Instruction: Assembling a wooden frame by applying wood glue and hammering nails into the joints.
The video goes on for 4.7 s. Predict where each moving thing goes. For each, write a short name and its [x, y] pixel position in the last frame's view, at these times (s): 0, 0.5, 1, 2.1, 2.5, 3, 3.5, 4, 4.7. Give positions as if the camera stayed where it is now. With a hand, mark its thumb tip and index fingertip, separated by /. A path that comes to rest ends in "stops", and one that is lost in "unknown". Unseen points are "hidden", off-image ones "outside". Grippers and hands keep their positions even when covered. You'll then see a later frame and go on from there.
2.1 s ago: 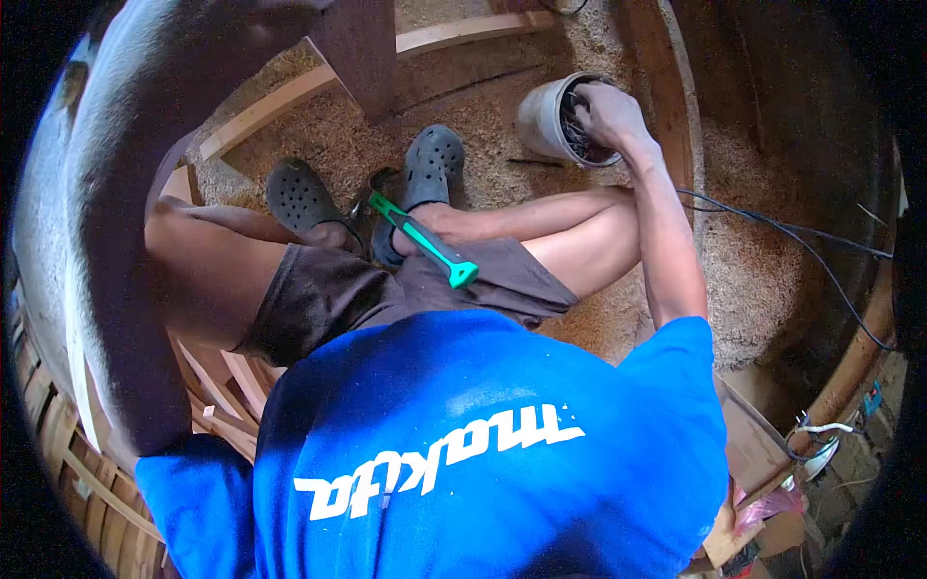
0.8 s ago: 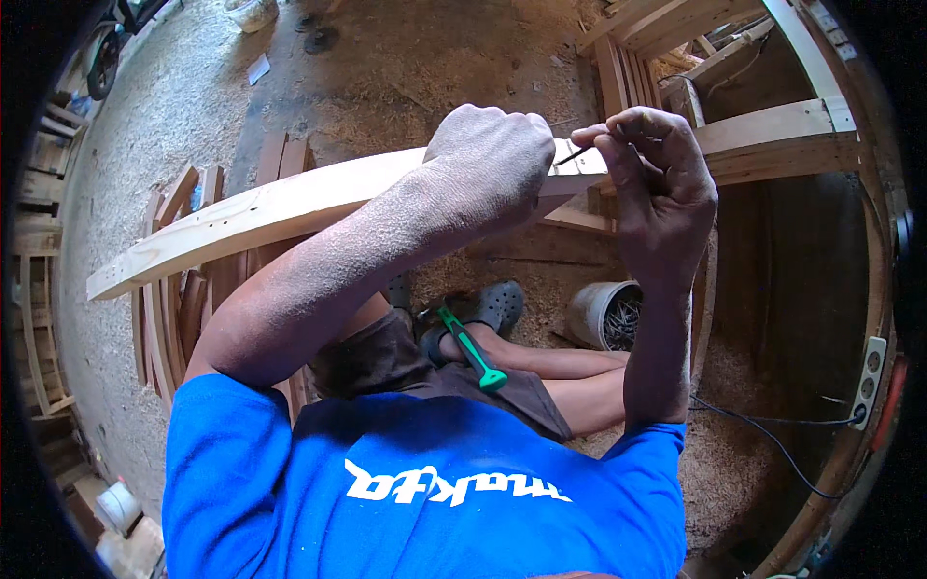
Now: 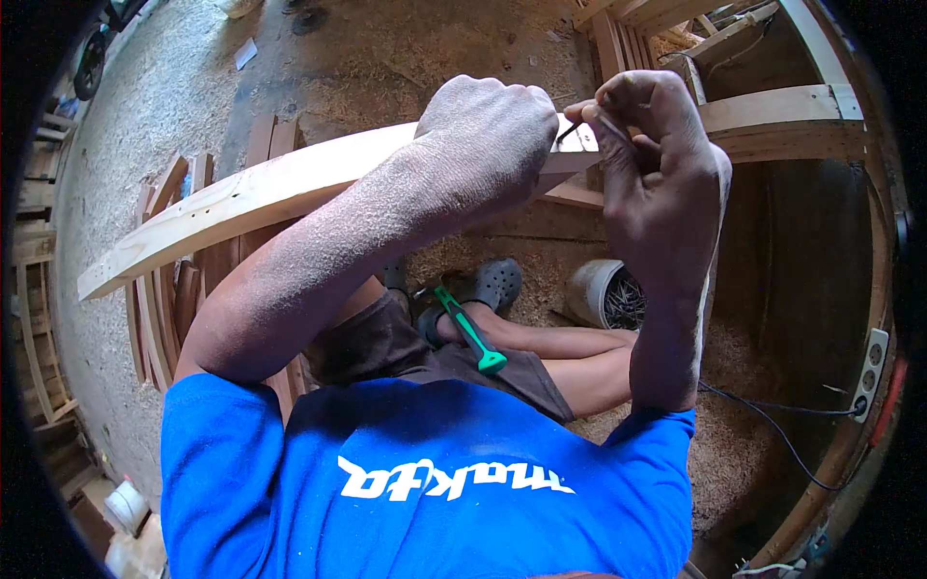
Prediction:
L-shaped curved wooden frame: [311, 174] [316, 171] [316, 168] [302, 164] [279, 171] [269, 190] [231, 256] [222, 248] [276, 176]
long steel nail: [568, 132] [613, 124] [563, 124] [558, 121] [541, 86] [512, 67] [493, 66] [509, 82] [535, 108]
long steel nail: hidden hidden [610, 126] [576, 123] [597, 100] [545, 75] [529, 69] [545, 100] [566, 113]
left hand: [525, 166]/[515, 124] [519, 165]/[510, 120] [520, 163]/[507, 118] [522, 160]/[501, 115] [520, 161]/[502, 103] [516, 163]/[497, 100] [503, 156]/[481, 97] [510, 165]/[491, 104] [521, 165]/[502, 111]
right hand: [594, 122]/[610, 103] [664, 109]/[676, 94] [587, 113]/[602, 93] [605, 113]/[609, 107] [617, 120]/[594, 63] [560, 170]/[566, 148] [550, 168]/[561, 149] [559, 172]/[568, 154] [466, 253]/[481, 240]

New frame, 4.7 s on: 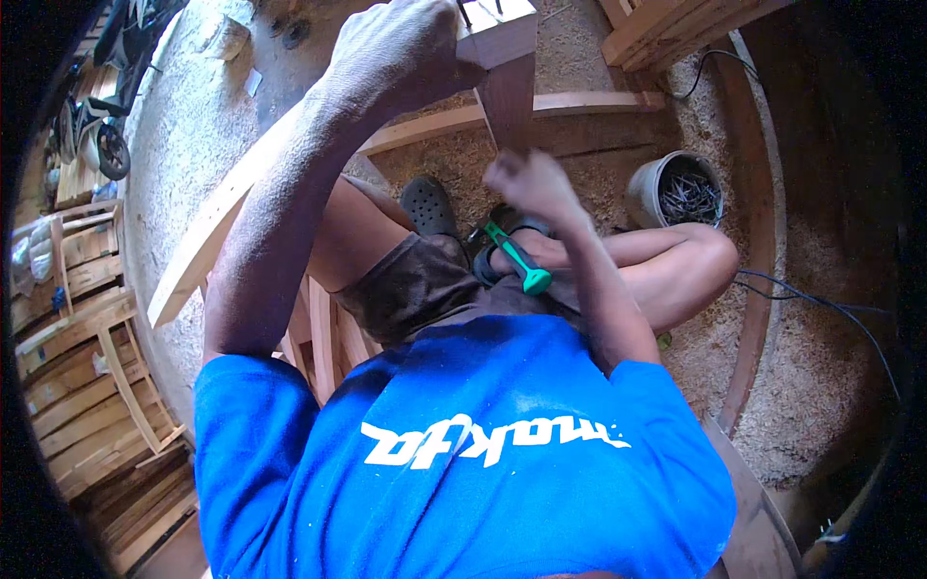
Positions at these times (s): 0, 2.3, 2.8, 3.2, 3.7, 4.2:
green-handled claw hammer: [510, 250] [803, 135] [712, 112] [678, 87] [617, 98] [597, 53]
L-shaped curved wooden frame: [261, 159] [281, 155] [274, 159] [281, 115] [293, 62] [287, 67]
long steel nail: [465, 14] [503, 4] outside outside [510, 31] [512, 19]
long steel nail: [498, 6] [525, 19] [486, 5] [520, 8] [541, 50] [540, 42]
left hand: [477, 70]/[438, 31] [483, 76]/[460, 37] [457, 56]/[410, 26] [480, 57]/[439, 19] [477, 74]/[467, 18] [463, 65]/[465, 17]
right hand: [492, 180]/[510, 166] [729, 73]/[702, 1] [719, 128]/[719, 77] [673, 82]/[666, 51] [582, 74]/[567, 66] [588, 59]/[579, 34]

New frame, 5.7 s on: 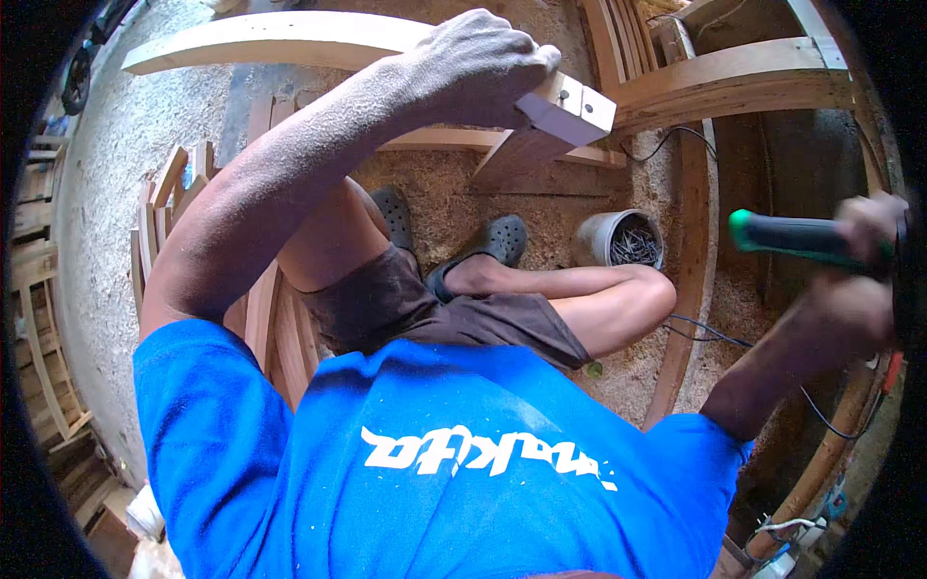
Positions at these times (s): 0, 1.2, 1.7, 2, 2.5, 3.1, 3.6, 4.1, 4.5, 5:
green-handled claw hammer: hidden [531, 261] [506, 265] stops
L-shaped curved wooden frame: [340, 38] [205, 86] outside outside [308, 42] [417, 76] [419, 49] [398, 21] [386, 10] outside
long curved reddish wooden beam: hidden hidden hidden hidden hidden [255, 232] [260, 313] [245, 276] [257, 299] [233, 301]
left hand: [517, 100]/[525, 66] [475, 11]/outside unknown

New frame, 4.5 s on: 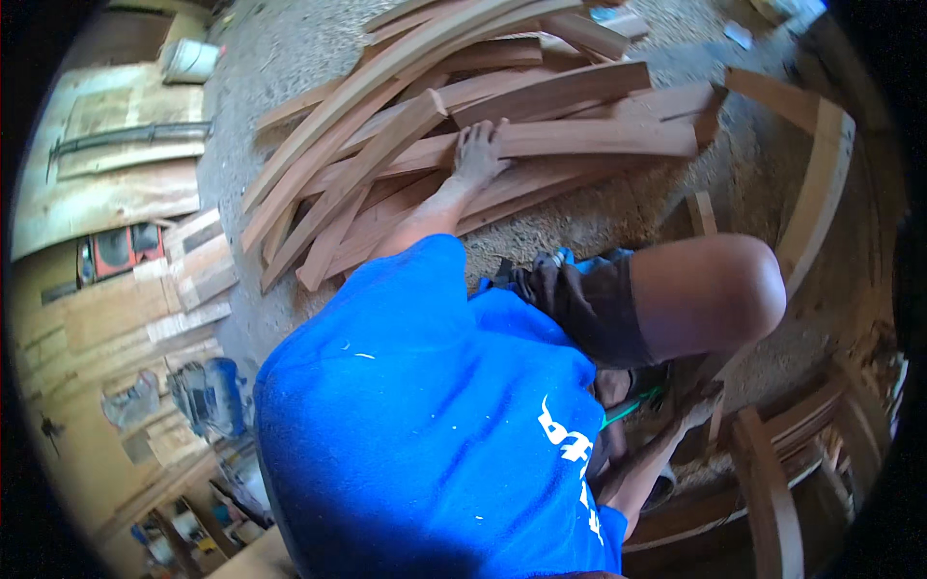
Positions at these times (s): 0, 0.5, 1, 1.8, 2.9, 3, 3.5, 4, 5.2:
L-shaped curved wooden frame: [811, 217] [822, 215] [817, 205] [807, 210] [798, 234] [803, 225] [808, 226] [803, 238] [789, 241]
long curved reddish wooden beam: [514, 140] [504, 112] [495, 138] [495, 138] [495, 138] [495, 138] [495, 138] [495, 138] hidden
long curved brown wooden beam: [352, 181] [352, 181] [345, 195] [496, 190] [509, 161] stops
short curved brown wooden plank: [550, 94] [550, 94] [550, 94] [550, 94] [553, 56] [557, 70] [566, 121] stops
long curved pale wooden beam: [374, 80] [374, 80] [374, 80] [374, 80] [374, 80] [374, 80] [374, 80] [405, 62] [392, 128]
short pale wooden plank: hidden hidden hidden hidden hidden hidden hidden [461, 0] [529, 23]
left hand: [517, 168]/[509, 119] [516, 135]/[504, 98] [431, 156]/[401, 111] [518, 217]/[523, 154] [529, 74]/[536, 52] [534, 94]/[544, 66] [508, 81]/[498, 54] [466, 57]/[441, 19] [487, 26]/[488, 23]

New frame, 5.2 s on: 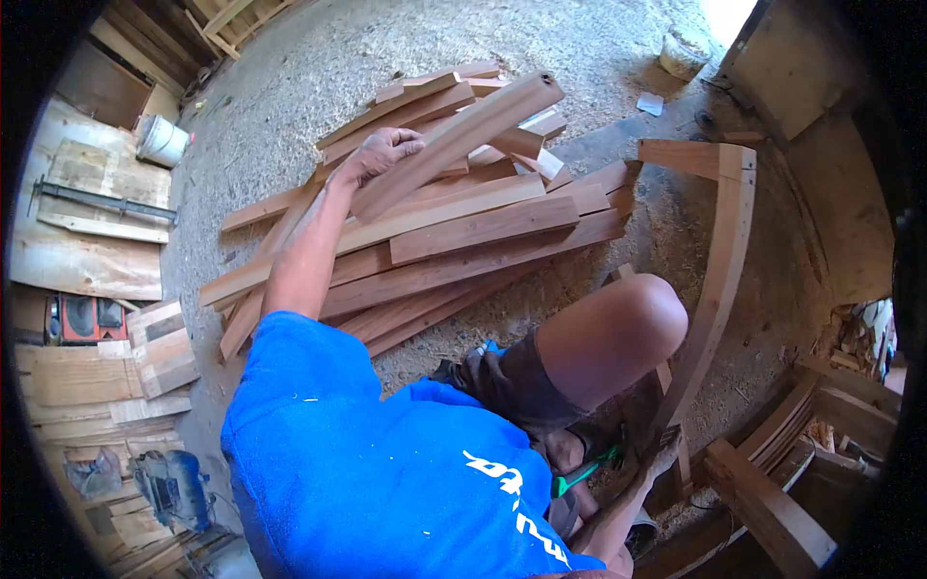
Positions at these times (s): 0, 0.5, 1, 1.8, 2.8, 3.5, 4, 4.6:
L-shaped curved wooden frame: [720, 282] [718, 292] [724, 276] [720, 285] [702, 306] [703, 287] [706, 280] [694, 298]
short wide wooden plank: [406, 119] [406, 119] [391, 147] [375, 82] [702, 150] [723, 437] [715, 421] [698, 395]
short pale wooden plank: [456, 140] [478, 163] [479, 223] [479, 223] hidden hidden hidden hidden
left hand: [421, 147]/[423, 143] [446, 186]/[446, 169] [447, 172]/[435, 152] [350, 20]/[338, 24] unknown
right hand: [665, 432]/[679, 424] [664, 429]/[679, 421] [665, 432]/[680, 428] [668, 436]/[677, 426] [661, 431]/[672, 417] [658, 427]/[673, 414] [659, 428]/[672, 416] [655, 568]/[667, 572]

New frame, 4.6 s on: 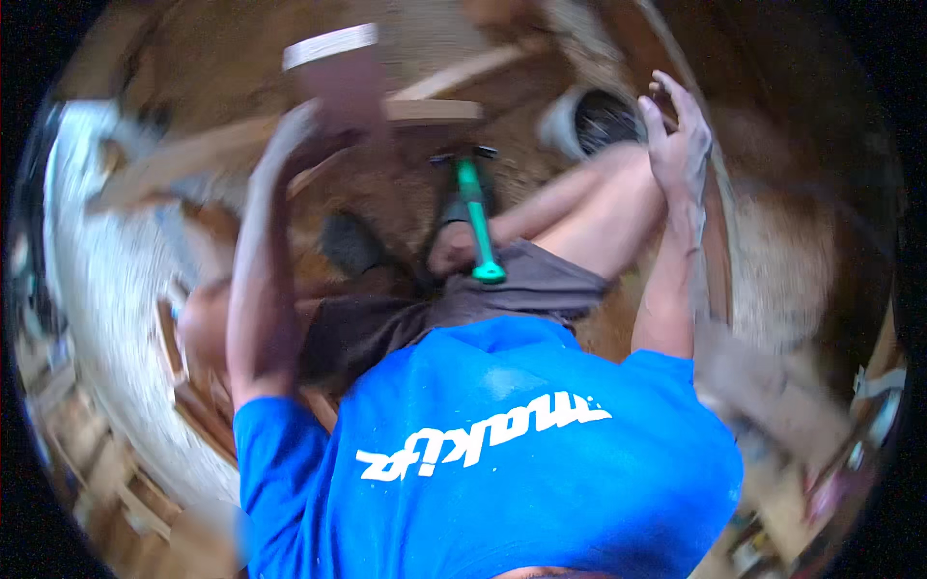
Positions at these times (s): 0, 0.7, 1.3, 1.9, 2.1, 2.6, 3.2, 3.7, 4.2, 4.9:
white glue bottle: hidden hidden outside outside outside outside outside outside outside [722, 117]
short wide wooden plank: [348, 101] [380, 95] [393, 104] [397, 98] [400, 98] [404, 92] [400, 96] [394, 97] [387, 105] [395, 100]
left hand: [356, 135]/[348, 119] [368, 132]/[358, 103] [379, 141]/[378, 108] [370, 146]/[377, 103] [362, 139]/[379, 100] [349, 132]/[381, 100] [348, 133]/[378, 100] [380, 142]/[375, 113] [376, 148]/[371, 116] [374, 138]/[378, 114]
right hand: [641, 104]/[652, 81] [634, 245]/[632, 253] [786, 5]/outside outside outside outside outside outside outside [749, 104]/[706, 93]

